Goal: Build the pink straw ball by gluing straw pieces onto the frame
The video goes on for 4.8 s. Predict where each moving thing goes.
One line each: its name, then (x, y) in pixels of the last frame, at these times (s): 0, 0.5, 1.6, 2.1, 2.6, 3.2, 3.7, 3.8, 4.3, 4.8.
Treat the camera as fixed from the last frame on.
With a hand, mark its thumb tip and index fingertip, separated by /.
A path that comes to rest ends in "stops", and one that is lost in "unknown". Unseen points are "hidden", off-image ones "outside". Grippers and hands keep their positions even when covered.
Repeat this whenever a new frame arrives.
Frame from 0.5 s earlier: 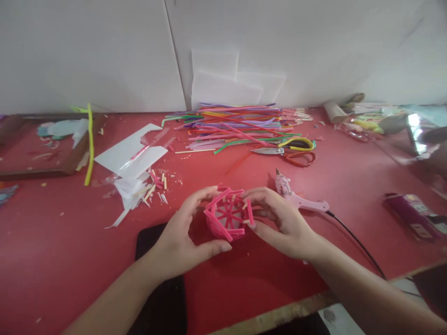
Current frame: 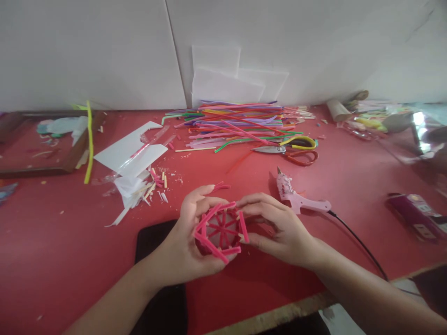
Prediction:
pink straw ball frame: (221, 231) (219, 232) (218, 234) (218, 234) (212, 222) (212, 221) (212, 220) (212, 221) (212, 221) (216, 229)
pink hot glue gun: (291, 195) (291, 195) (291, 195) (291, 197) (293, 220) (298, 282) (298, 282) (299, 283) (300, 284) (302, 257)
left hand: (232, 254)/(222, 192) (232, 257)/(218, 191) (233, 265)/(215, 186) (232, 265)/(216, 189) (232, 246)/(202, 182) (232, 246)/(201, 182) (231, 246)/(202, 181) (231, 247)/(202, 182) (232, 246)/(203, 181) (233, 257)/(206, 185)
right hand: (241, 239)/(236, 218) (240, 234)/(240, 228) (262, 220)/(251, 217) (315, 218)/(306, 193) unknown

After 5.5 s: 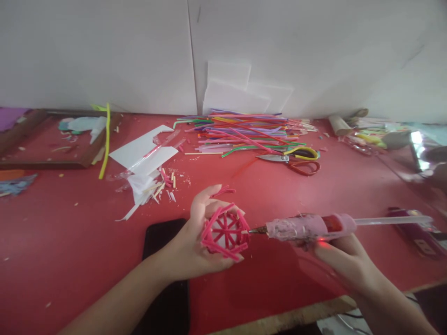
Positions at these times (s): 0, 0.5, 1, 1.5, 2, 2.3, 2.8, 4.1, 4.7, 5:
pink hot glue gun: (307, 228) (308, 227) (297, 213) (279, 204) stops
short pink straw piece: (228, 191) (228, 191) (228, 191) (228, 191) (222, 186) (228, 173) (243, 216) (246, 238) stops
right hand: (306, 238)/(297, 245) (309, 238)/(302, 245) (300, 222)/(292, 216) (262, 186)/(255, 188) (223, 188)/(226, 191) (236, 172)/(232, 177) (250, 223)/(266, 239) (246, 271)/(253, 219) (239, 256)/(253, 217) (237, 256)/(250, 218)

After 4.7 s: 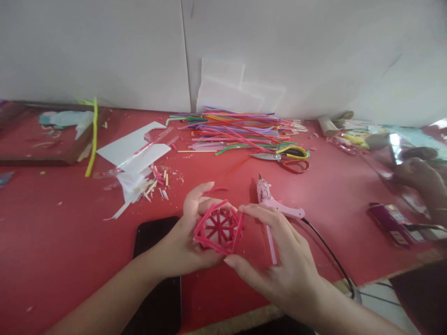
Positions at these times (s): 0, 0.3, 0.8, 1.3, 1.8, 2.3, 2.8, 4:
pink hot glue gun: (270, 200) (270, 200) (270, 200) (270, 200) (270, 200) (270, 200) (270, 200) (304, 200)
left hand: (229, 257)/(212, 185) (230, 257)/(211, 184) (229, 258)/(213, 186) (230, 257)/(212, 184) (231, 259)/(213, 186) (231, 259)/(212, 185) (230, 259)/(216, 188) (233, 264)/(236, 214)
right hand: (231, 250)/(244, 213) (229, 251)/(242, 214) (231, 251)/(244, 215) (228, 252)/(242, 214) (239, 266)/(244, 233) (239, 265)/(239, 241) (241, 263)/(240, 239) (299, 216)/(298, 220)

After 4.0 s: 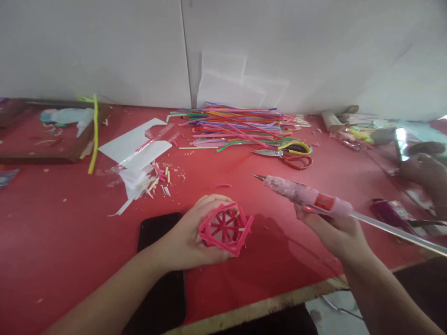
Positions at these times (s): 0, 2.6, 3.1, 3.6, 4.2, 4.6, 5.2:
pink hot glue gun: (306, 196) hidden (295, 197) (294, 198) (299, 195) (277, 199) (282, 194)
left hand: (235, 259)/(238, 210) (236, 260)/(238, 209) (236, 261)/(239, 209) (235, 262)/(239, 209) (235, 259)/(238, 209) (233, 257)/(237, 208) (234, 263)/(231, 197)

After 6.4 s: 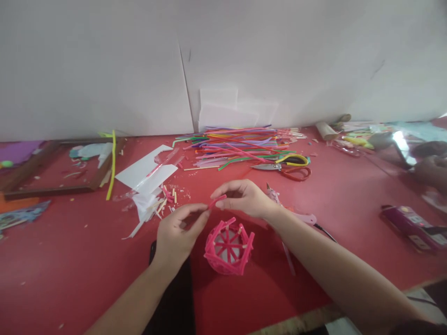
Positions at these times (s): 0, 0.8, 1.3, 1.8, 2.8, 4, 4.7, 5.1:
short pink straw piece: (217, 201) (218, 202) (215, 202) (218, 202) (217, 206) (242, 191) (242, 205) (243, 206)
left hand: (207, 212)/(207, 210) (213, 215)/(211, 218) (209, 212)/(206, 216) (209, 211)/(206, 216) (206, 212)/(207, 220) (200, 277)/(211, 201) (242, 289)/(243, 226) (241, 296)/(245, 237)
right hand: (215, 207)/(211, 201) (216, 204)/(220, 204) (235, 180)/(235, 191) (225, 192)/(228, 196) (223, 193)/(222, 206) (257, 190)/(257, 196) (258, 205)/(261, 212) (260, 207)/(263, 212)

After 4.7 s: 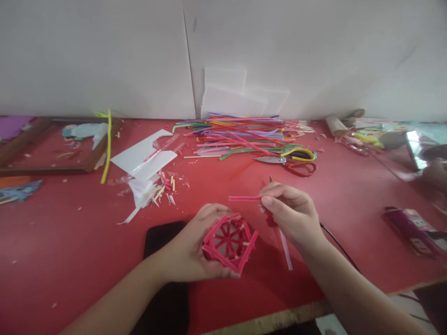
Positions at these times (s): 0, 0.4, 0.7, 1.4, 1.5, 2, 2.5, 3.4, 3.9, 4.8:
short pink straw piece: (246, 198) (247, 200) (243, 207) (230, 222) (230, 221) (228, 221) (230, 223) (230, 224) stops
left hand: (238, 281)/(243, 219) (237, 289)/(244, 230) (239, 287)/(240, 238) (245, 295)/(233, 244) (244, 294)/(232, 244) (241, 291)/(234, 244) (243, 298)/(235, 246) (239, 299)/(238, 245) (240, 299)/(244, 233) unknown
right hand: (261, 199)/(264, 206) (263, 200)/(266, 206) (259, 206)/(262, 212) (246, 226)/(249, 226) (246, 225)/(250, 226) (245, 217)/(245, 223) (246, 221)/(245, 224) (231, 215)/(213, 223) (229, 228)/(207, 231) (227, 228)/(208, 228)

